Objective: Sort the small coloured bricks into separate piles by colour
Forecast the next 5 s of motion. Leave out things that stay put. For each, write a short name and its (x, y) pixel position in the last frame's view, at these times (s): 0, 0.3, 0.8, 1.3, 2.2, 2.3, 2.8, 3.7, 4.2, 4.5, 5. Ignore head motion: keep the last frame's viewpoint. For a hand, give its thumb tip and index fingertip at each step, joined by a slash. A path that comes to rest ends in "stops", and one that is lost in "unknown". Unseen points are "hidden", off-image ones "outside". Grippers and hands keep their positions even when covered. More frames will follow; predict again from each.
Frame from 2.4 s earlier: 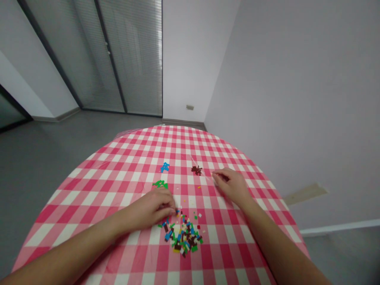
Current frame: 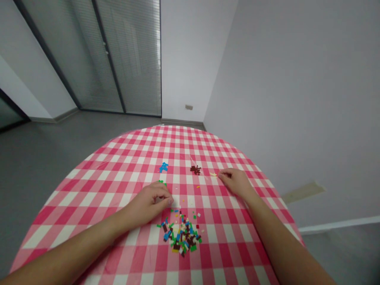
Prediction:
left hand: (172, 199)/(172, 207) (172, 199)/(172, 208) (170, 199)/(171, 206) (170, 220)/(174, 226) (177, 202)/(178, 205) (178, 201)/(178, 204) (180, 203)/(175, 202) (180, 204)/(175, 202) (180, 205)/(175, 202) (181, 204)/(175, 203) (181, 205)/(176, 205)
right hand: (220, 174)/(218, 177) (219, 176)/(217, 179) (219, 177)/(216, 177) (215, 176)/(211, 176) (197, 191)/(192, 192) (190, 198)/(186, 199) (182, 206)/(181, 209) (178, 208)/(182, 210) (180, 207)/(183, 212) (178, 209)/(181, 208) (178, 211)/(180, 209)

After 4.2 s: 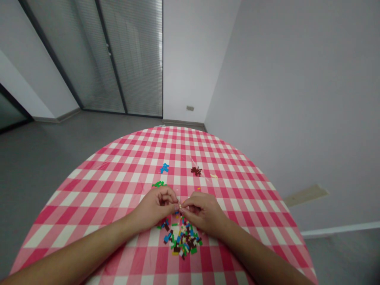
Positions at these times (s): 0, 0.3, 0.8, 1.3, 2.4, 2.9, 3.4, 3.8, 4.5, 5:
small cream brick: (180, 207) (180, 208) (181, 210) (179, 209) (193, 187) (219, 177) (219, 177) (217, 177) hidden hidden
left hand: (181, 206)/(176, 204) (181, 205)/(176, 205) (181, 207)/(177, 207) (180, 206)/(176, 206) (179, 202)/(177, 202) (174, 199)/(173, 200) (172, 198)/(172, 200) (169, 203)/(175, 205) (176, 215)/(180, 219) (179, 222)/(179, 224)
right hand: (181, 209)/(183, 214) (179, 211)/(181, 209) (179, 212)/(181, 211) (179, 212)/(180, 211) (197, 189)/(194, 190) (223, 177)/(220, 179) (222, 178)/(219, 179) (219, 177)/(216, 178) (214, 176)/(211, 176) (206, 183)/(202, 185)

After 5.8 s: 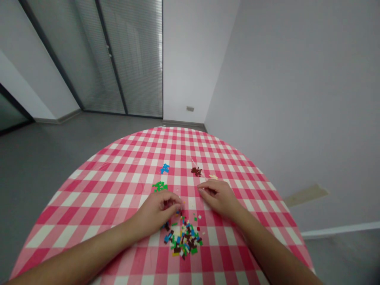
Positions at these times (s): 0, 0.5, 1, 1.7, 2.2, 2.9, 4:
small cream brick: (182, 207) (179, 200) (180, 202) (179, 205) (180, 204) (179, 204) (192, 199)
left hand: (180, 204)/(181, 208) (179, 201)/(174, 199) (181, 204)/(175, 202) (181, 207)/(176, 204) (182, 206)/(174, 202) (181, 205)/(172, 202) (180, 200)/(170, 200)
right hand: (201, 189)/(196, 190) (184, 205)/(179, 204) (184, 205)/(179, 205) (182, 206)/(178, 207) (182, 205)/(178, 206) (180, 207)/(178, 206) (195, 200)/(192, 203)

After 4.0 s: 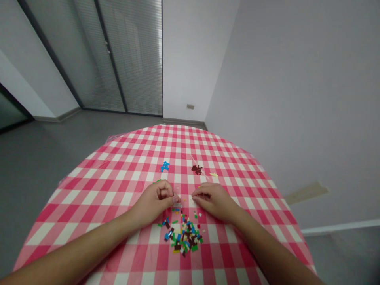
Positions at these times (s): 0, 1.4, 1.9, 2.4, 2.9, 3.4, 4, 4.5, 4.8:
small cream brick: (192, 197) (212, 179) (218, 176) (217, 176) hidden hidden hidden hidden hidden
left hand: (180, 198)/(170, 198) (161, 231)/(151, 231) (161, 230)/(150, 230) (160, 231)/(150, 230) (168, 225)/(158, 225) (177, 210)/(175, 213) (181, 204)/(184, 204) stops
right hand: (195, 198)/(192, 201) (215, 183)/(212, 184) (221, 177)/(218, 178) (222, 178)/(219, 174) (208, 184)/(205, 186) (192, 200)/(188, 202) (185, 207)/(186, 206) (182, 207)/(189, 202) (183, 206)/(188, 201)

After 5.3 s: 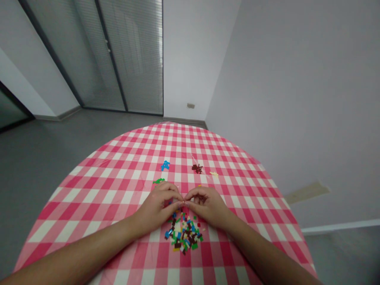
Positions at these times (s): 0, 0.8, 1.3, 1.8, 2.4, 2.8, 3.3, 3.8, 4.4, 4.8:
small cream brick: (184, 201) (184, 205) (217, 178) (220, 179) (216, 176) (217, 175) hidden hidden hidden hidden
left hand: (182, 201)/(184, 204) (183, 205)/(182, 207) (179, 198)/(179, 200) (179, 200)/(178, 204) (171, 195)/(173, 199) (171, 196)/(174, 199) (173, 196)/(177, 199) (176, 199)/(180, 202) (182, 201)/(185, 204) (182, 203)/(184, 206)
right hand: (183, 203)/(184, 202) (185, 207)/(185, 210) (219, 181)/(217, 182) (222, 182)/(221, 183) (219, 176)/(218, 179) (190, 199)/(188, 199) (188, 199)/(186, 202) (190, 194)/(187, 196) (186, 204)/(192, 199) (185, 205)/(190, 201)

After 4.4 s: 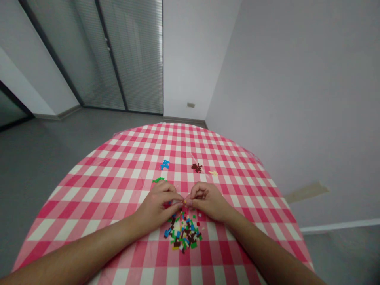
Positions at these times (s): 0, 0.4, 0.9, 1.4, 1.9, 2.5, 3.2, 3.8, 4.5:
small orange brick: (183, 202) (185, 204) (184, 204) (184, 205) (184, 204) (207, 181) (203, 185) stops
left hand: (181, 201)/(185, 203) (181, 202)/(183, 206) (182, 202)/(185, 204) (181, 203)/(185, 208) (183, 203)/(183, 208) (179, 200)/(178, 203) (179, 200)/(178, 203) (178, 199)/(177, 203) (167, 194)/(172, 198)
right hand: (185, 203)/(192, 199) (185, 204)/(190, 200) (184, 204)/(189, 201) (183, 206)/(187, 204) (184, 205)/(183, 205) (208, 182)/(205, 183) (205, 185)/(202, 185) stops

